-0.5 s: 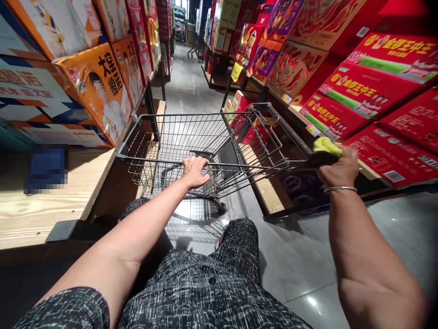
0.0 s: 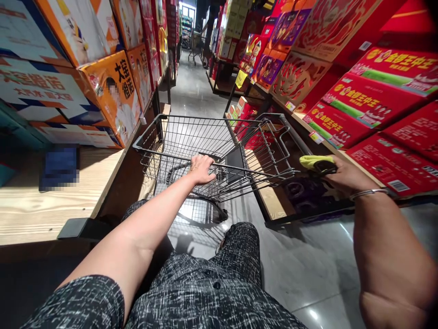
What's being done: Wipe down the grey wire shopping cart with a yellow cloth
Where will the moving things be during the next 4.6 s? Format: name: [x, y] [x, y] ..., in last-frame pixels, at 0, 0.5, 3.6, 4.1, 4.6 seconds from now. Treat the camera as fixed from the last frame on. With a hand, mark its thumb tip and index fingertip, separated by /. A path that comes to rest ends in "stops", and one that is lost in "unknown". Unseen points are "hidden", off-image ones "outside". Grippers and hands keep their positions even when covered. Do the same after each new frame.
grey wire shopping cart: [219, 155] [223, 158] [233, 164] [215, 165] [225, 164]
yellow and black cloth: [318, 167] [301, 180] [230, 168] [202, 174] hidden
left hand: [214, 175]/[214, 165] [219, 172]/[221, 152] [205, 152]/[213, 160] unknown

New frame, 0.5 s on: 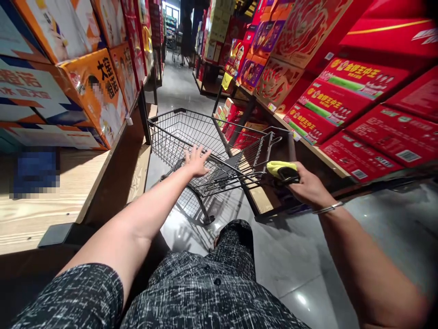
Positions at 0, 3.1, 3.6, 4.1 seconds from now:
grey wire shopping cart: [212, 155] [222, 160] [205, 161] [214, 161]
yellow and black cloth: [282, 172] [220, 164] [193, 170] hidden
left hand: [210, 170]/[210, 151] [195, 150]/[203, 158] unknown
right hand: [278, 179]/[278, 168] [234, 170]/[230, 166] [207, 179]/[189, 170] unknown

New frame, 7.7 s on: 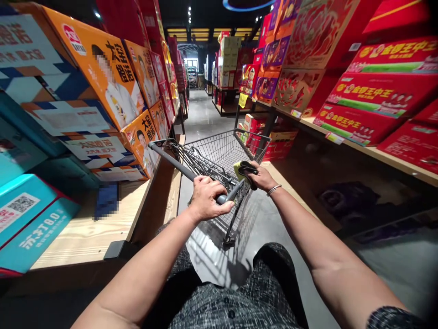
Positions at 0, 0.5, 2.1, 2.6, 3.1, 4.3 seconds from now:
grey wire shopping cart: [216, 166] [217, 167] [246, 181] [238, 193] [231, 191] [229, 187]
yellow and black cloth: [244, 170] [240, 165] [233, 178] [219, 165] [202, 166] [223, 166]
left hand: [234, 203]/[225, 199] [220, 200]/[214, 195] [184, 148]/[175, 141] [202, 168]/[186, 154] [194, 166]/[182, 152] [193, 167]/[181, 153]
right hand: [243, 171]/[242, 166] [237, 169]/[238, 164] [230, 181]/[234, 172] [217, 170]/[215, 161] [202, 174]/[196, 170] [227, 169]/[221, 164]

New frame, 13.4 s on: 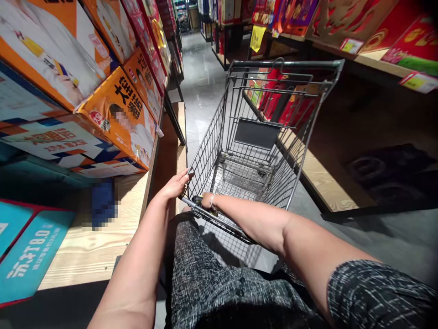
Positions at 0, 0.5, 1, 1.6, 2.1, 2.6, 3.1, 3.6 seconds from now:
grey wire shopping cart: [253, 155] [263, 175] [267, 180] [268, 192] [263, 193] [262, 197] [259, 188] [256, 187]
yellow and black cloth: [199, 201] [216, 155] [198, 190] [243, 129] [237, 167] [250, 134] [265, 112] [244, 159]
left hand: [193, 175]/[194, 169] [192, 165]/[196, 166] [193, 155]/[198, 163] [204, 174]/[203, 155] stops
right hand: [195, 203]/[199, 198] [211, 153]/[215, 147] [202, 196]/[197, 197] [249, 145]/[239, 138] [242, 166]/[238, 165] [243, 145]/[249, 124] [258, 118]/[271, 104] [245, 159]/[246, 153]

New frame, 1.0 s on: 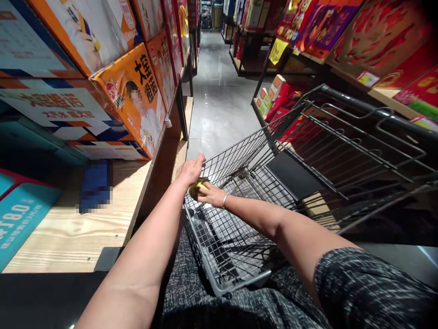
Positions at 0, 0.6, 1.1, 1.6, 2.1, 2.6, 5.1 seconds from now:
grey wire shopping cart: [274, 192] [272, 204] [267, 205] [266, 208] [264, 199] [261, 197] [253, 153]
yellow and black cloth: [198, 189] [255, 136] [241, 173] [261, 142] [279, 123] [247, 166] [293, 153]
left hand: [203, 152]/[205, 161] [209, 174]/[211, 154] [210, 173]/[211, 156] [210, 174]/[209, 157] [212, 175]/[208, 157] [212, 174]/[210, 156] [201, 166]/[185, 140]
right hand: [201, 196]/[196, 196] [258, 154]/[249, 145] [246, 173]/[242, 171] [251, 152]/[262, 133] [272, 128]/[287, 117] [248, 166]/[250, 161] [289, 162]/[294, 148]

